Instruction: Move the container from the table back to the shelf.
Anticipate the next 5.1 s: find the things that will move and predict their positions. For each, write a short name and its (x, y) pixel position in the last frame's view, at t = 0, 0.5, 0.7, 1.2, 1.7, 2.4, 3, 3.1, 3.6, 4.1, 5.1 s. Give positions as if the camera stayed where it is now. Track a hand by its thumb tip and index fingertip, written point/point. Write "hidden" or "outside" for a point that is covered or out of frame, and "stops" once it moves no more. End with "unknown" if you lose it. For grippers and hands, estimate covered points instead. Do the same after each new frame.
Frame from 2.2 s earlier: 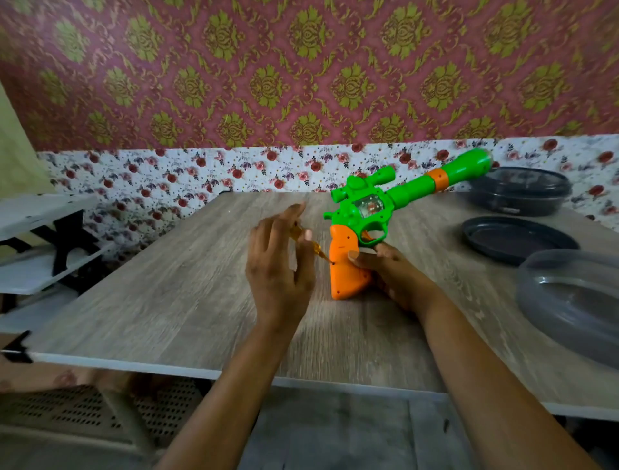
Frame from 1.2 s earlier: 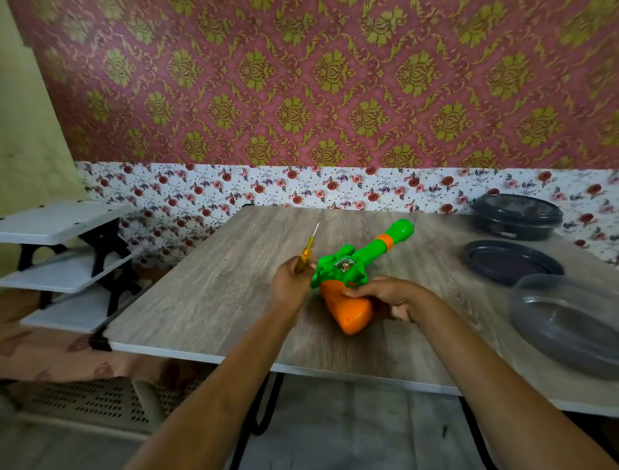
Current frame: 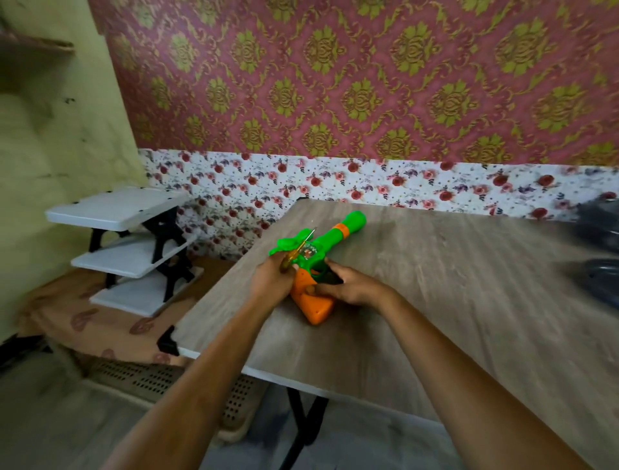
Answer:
green and orange toy gun: (312, 255) (291, 247) (292, 247) (306, 240) stops
yellow screwdriver: (293, 255) (270, 248) (272, 244) (526, 265) outside outside (606, 291) outside outside outside (468, 235)
dark grey round lid: (603, 281) (603, 281) (603, 281) (603, 281) (591, 276) (579, 224) (599, 309) outside outside outside (500, 264)
translucent round container base: outside outside outside outside outside outside outside outside outside outside (506, 303)
left hand: (295, 265)/(294, 259) (269, 256)/(269, 252) (271, 256)/(271, 248) (530, 276)/(521, 295) outside outside outside outside outside outside (510, 238)/(487, 243)
right hand: (308, 288)/(322, 257) (283, 278)/(303, 251) (311, 277)/(321, 258) outside outside outside outside outside outside outside (582, 260)/(575, 262)

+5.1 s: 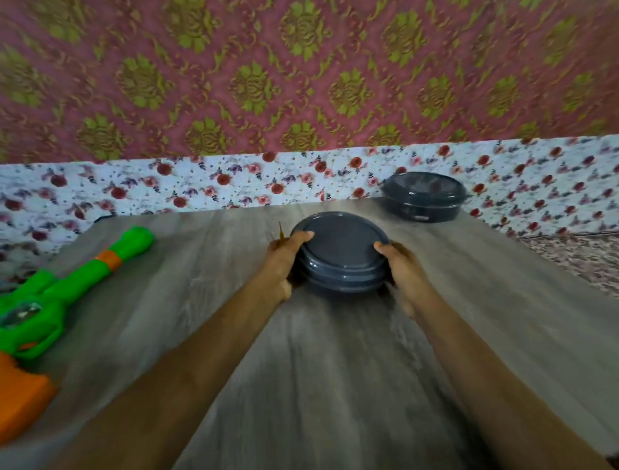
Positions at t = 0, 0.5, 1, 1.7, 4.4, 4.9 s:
yellow screwdriver: (281, 235) (265, 195) (298, 171) (310, 181) hidden outside
dark grey round lid: (340, 243) (326, 186) (361, 158) (364, 172) outside outside
translucent round container base: (342, 285) (326, 234) (362, 206) (366, 213) outside outside
round container with dark grey lid: (424, 196) (424, 196) (424, 196) (421, 191) outside outside
left hand: (315, 232)/(304, 238) (295, 187)/(288, 203) (329, 160)/(316, 179) (336, 175)/(323, 190) outside outside
right hand: (374, 242)/(370, 243) (377, 183)/(378, 194) (439, 184)/(443, 200) (429, 183)/(433, 203) outside outside

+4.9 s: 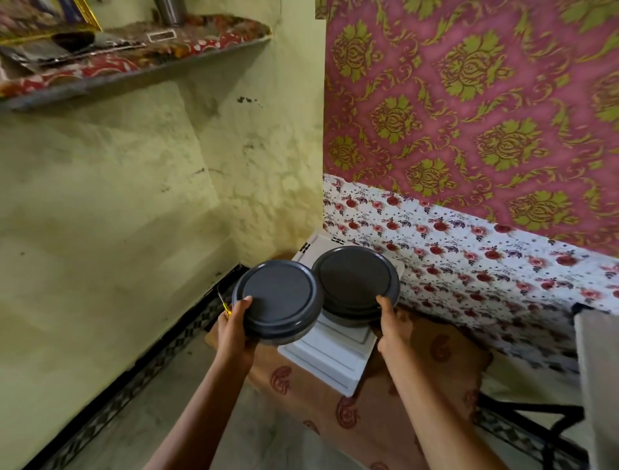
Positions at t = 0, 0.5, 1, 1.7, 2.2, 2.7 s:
yellow screwdriver: (227, 311) (218, 301) (250, 310) (282, 318) (273, 327) (260, 340)
dark grey round lid: (277, 294) (268, 301) (266, 368) (313, 341) (313, 336) (294, 327)
translucent round container base: (281, 338) (265, 346) (252, 418) hidden hidden hidden
left hand: (251, 297)/(247, 301) (242, 298)/(242, 295) (234, 348)/(246, 353) (287, 322)/(290, 322) (286, 319)/(292, 317) (253, 351)/(263, 344)
right hand: (376, 296)/(389, 307) (378, 303)/(374, 318) (290, 389)/(299, 382) (336, 343)/(346, 342) (340, 347)/(336, 348) (302, 338)/(309, 324)

